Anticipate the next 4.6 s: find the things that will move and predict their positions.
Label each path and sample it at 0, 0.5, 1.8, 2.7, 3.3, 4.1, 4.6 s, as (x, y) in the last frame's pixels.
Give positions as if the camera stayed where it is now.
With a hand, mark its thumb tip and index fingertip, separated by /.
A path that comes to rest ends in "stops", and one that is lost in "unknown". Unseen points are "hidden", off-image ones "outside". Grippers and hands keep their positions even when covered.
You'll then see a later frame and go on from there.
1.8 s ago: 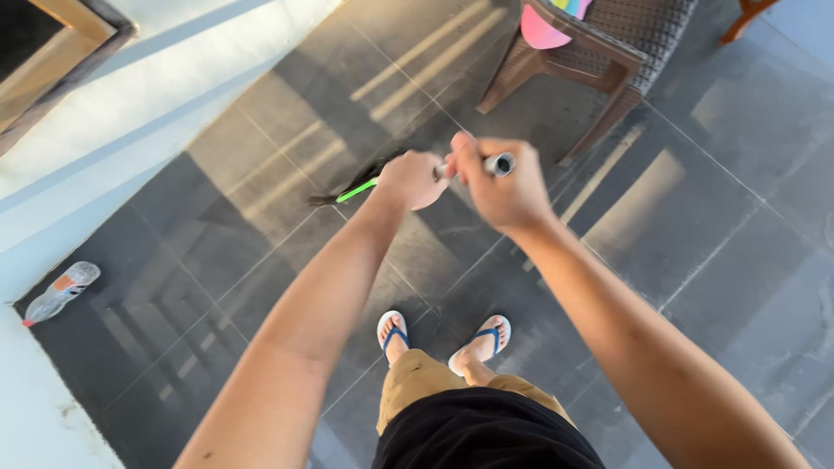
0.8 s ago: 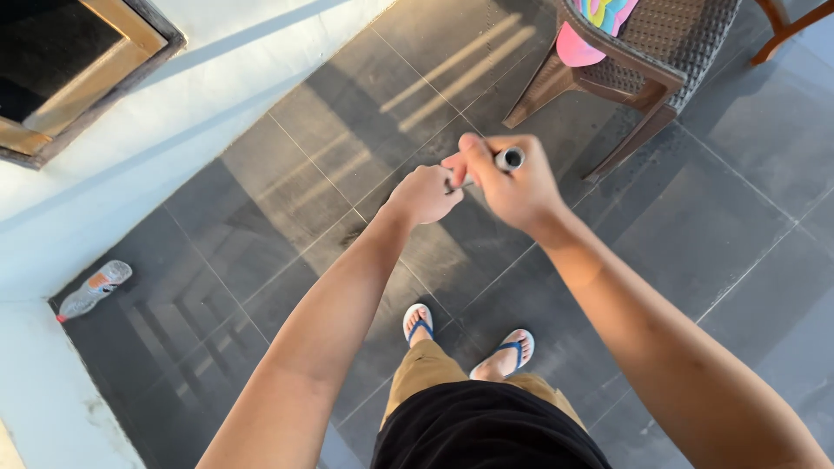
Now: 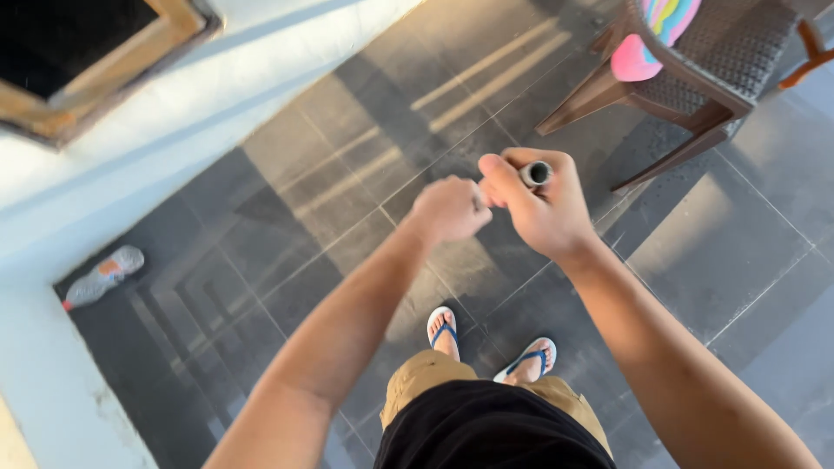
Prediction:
broom with green head and black bristles: (469, 203) (377, 235) (403, 342) (197, 343) (290, 348) (203, 400) (253, 443)
left hand: (482, 213)/(475, 218) (416, 237)/(416, 245) (434, 321)/(436, 316) (267, 322)/(264, 320) (327, 332)/(321, 335) (268, 366)/(271, 360) (301, 392)/(294, 391)
right hand: (488, 161)/(502, 201) (407, 242)/(418, 268) (407, 342)/(424, 369) (188, 347)/(204, 370) (243, 321)/(283, 366) (143, 420)/(193, 435) outside

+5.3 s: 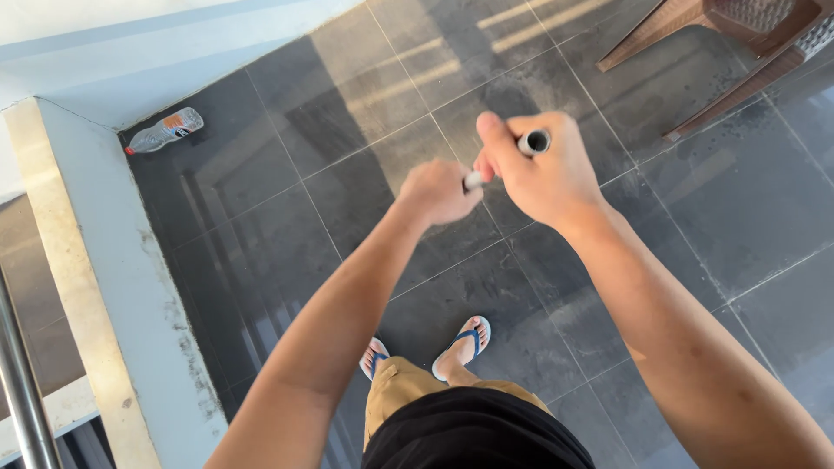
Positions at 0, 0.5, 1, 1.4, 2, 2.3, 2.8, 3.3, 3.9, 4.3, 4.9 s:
broom with green head and black bristles: (463, 186) (452, 196) (434, 179) (308, 172) (322, 209) (347, 218) (292, 134) (252, 74) (256, 100) (214, 19) outside
left hand: (478, 193)/(470, 193) (470, 204)/(470, 208) (453, 186)/(453, 181) (347, 174)/(345, 184) (370, 214)/(368, 216) (380, 225)/(381, 218) (335, 140)/(335, 134) (316, 102)/(316, 109) (296, 123)/(292, 127) (276, 36)/(268, 47) outside
right hand: (481, 120)/(490, 172) (489, 157)/(492, 196) (453, 119)/(456, 164) (305, 139)/(318, 176) (307, 163)/(325, 198) (329, 157)/(350, 200) (286, 60)/(307, 110) (240, 40)/(262, 73) (191, 16)/(229, 72) outside outside

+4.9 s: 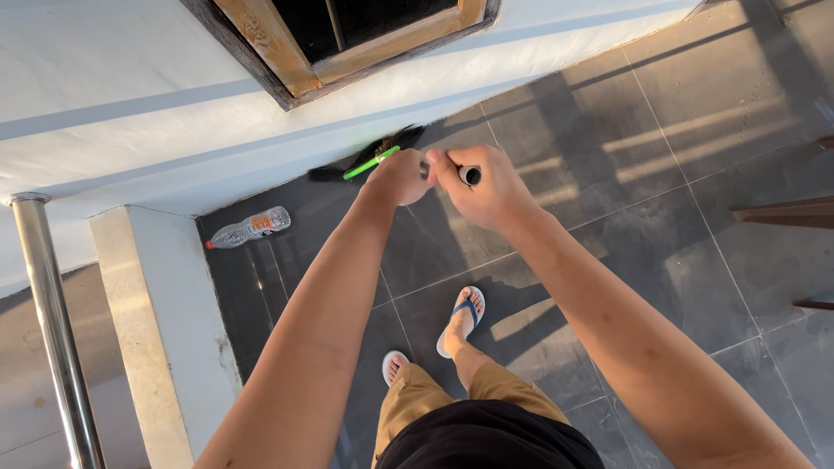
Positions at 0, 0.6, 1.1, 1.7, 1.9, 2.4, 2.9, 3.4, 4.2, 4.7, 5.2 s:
broom with green head and black bristles: (401, 165) (421, 245) (401, 277) (432, 237) (447, 218) (553, 245) (555, 176) (599, 185) (640, 261) (627, 271) (603, 283)
left hand: (430, 179)/(426, 183) (441, 239)/(429, 233) (436, 276)/(430, 261) (469, 234)/(456, 233) (480, 229)/(471, 226) (548, 252)/(537, 253) (562, 181)/(548, 185) (606, 199)/(591, 202) (624, 253)/(602, 249) (624, 276)/(621, 266) (597, 281)/(581, 280)
right hand: (430, 156)/(436, 183) (432, 213)/(439, 249) (425, 258)/(431, 294) (470, 226)/(469, 255) (485, 230)/(481, 238) (594, 203)/(589, 240) (626, 167)/(607, 191) (710, 170)/(680, 214) (745, 263)/(714, 265) (715, 273)/(704, 310) (665, 272)/(678, 314)

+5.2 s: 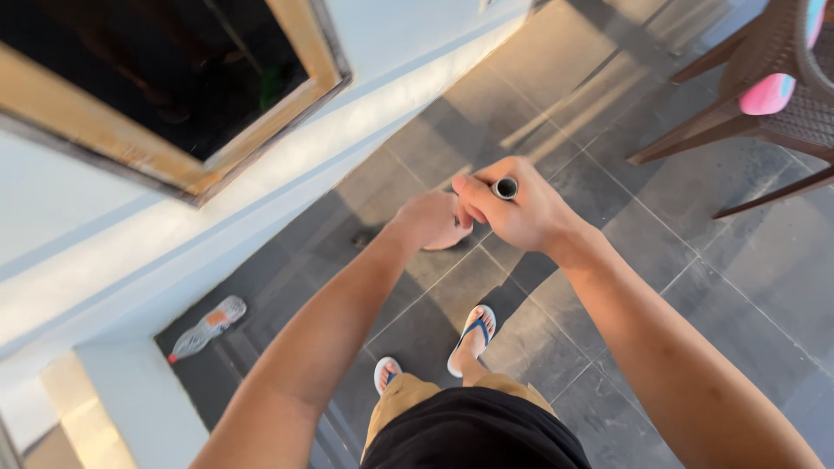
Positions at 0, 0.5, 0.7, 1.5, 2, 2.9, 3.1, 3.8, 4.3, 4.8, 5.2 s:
broom with green head and black bristles: (450, 221) (302, 251) (335, 265) (262, 237) (296, 291) (337, 378) (344, 389) (309, 336) (299, 314) (310, 300) (326, 298)
left hand: (466, 224)/(456, 228) (355, 250)/(362, 261) (381, 259)/(376, 267) (311, 226)/(319, 230) (346, 277)/(342, 281) (387, 346)/(380, 338) (383, 347)/(379, 321) (361, 270)/(365, 252) (362, 254)/(368, 238) (369, 237)/(373, 224) (377, 226)/(380, 214)
right hand: (456, 187)/(489, 222) (297, 245)/(316, 272) (331, 246)/(366, 276) (252, 216)/(263, 234) (296, 273)/(321, 301) (346, 346)/(355, 368) (327, 377)/(356, 352) (244, 234)/(296, 264) (264, 222)/(296, 241) (271, 203)/(301, 218) (283, 206)/(314, 217)

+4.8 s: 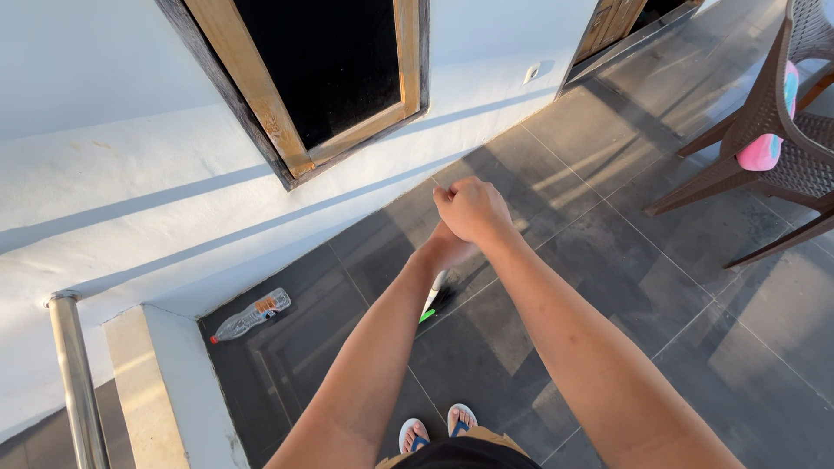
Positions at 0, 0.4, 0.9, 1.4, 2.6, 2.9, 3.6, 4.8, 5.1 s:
broom with green head and black bristles: (439, 279) (453, 278) (458, 290) (454, 290) (450, 281) (452, 284) (456, 289) stops
left hand: (489, 234)/(491, 225) (499, 225)/(499, 217) (502, 234)/(501, 221) (498, 237)/(497, 227) (496, 225)/(496, 206) (498, 224)/(497, 205) (499, 231)/(497, 211) stops
right hand: (438, 189)/(451, 207) (447, 192)/(462, 207) (451, 200)/(465, 216) (448, 201)/(464, 221) (439, 197)/(458, 212) (441, 198)/(459, 214) stops

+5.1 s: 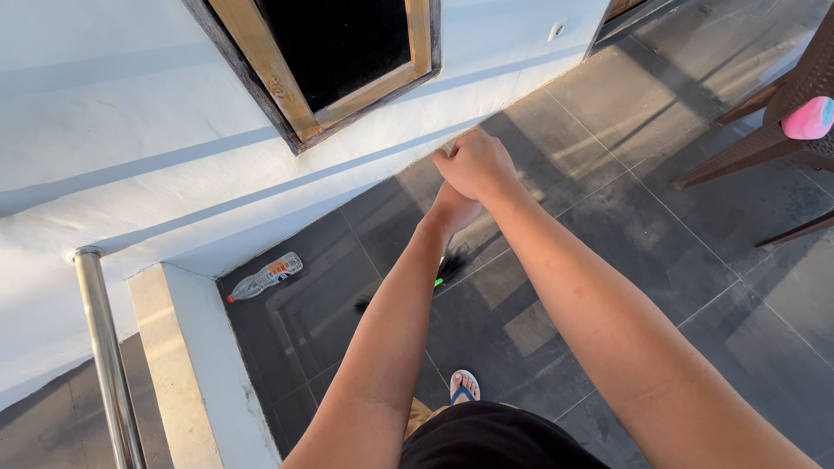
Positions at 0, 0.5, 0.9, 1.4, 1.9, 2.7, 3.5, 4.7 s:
broom with green head and black bristles: (446, 246) (446, 248) (448, 250) (447, 259) (432, 286) (418, 313) (384, 156) (394, 136)
left hand: (497, 185)/(496, 172) (495, 186)/(495, 171) (496, 188)/(497, 172) (502, 195)/(504, 185) (487, 228)/(489, 215) (443, 285)/(438, 282) (416, 158)/(403, 163) (417, 147)/(397, 152)
right hand: (437, 153)/(454, 170) (436, 154)/(454, 172) (437, 156)/(456, 171) (445, 164)/(463, 180) (428, 185)/(449, 197) (404, 243)/(399, 274) (403, 114)/(398, 126) (405, 83)/(404, 112)

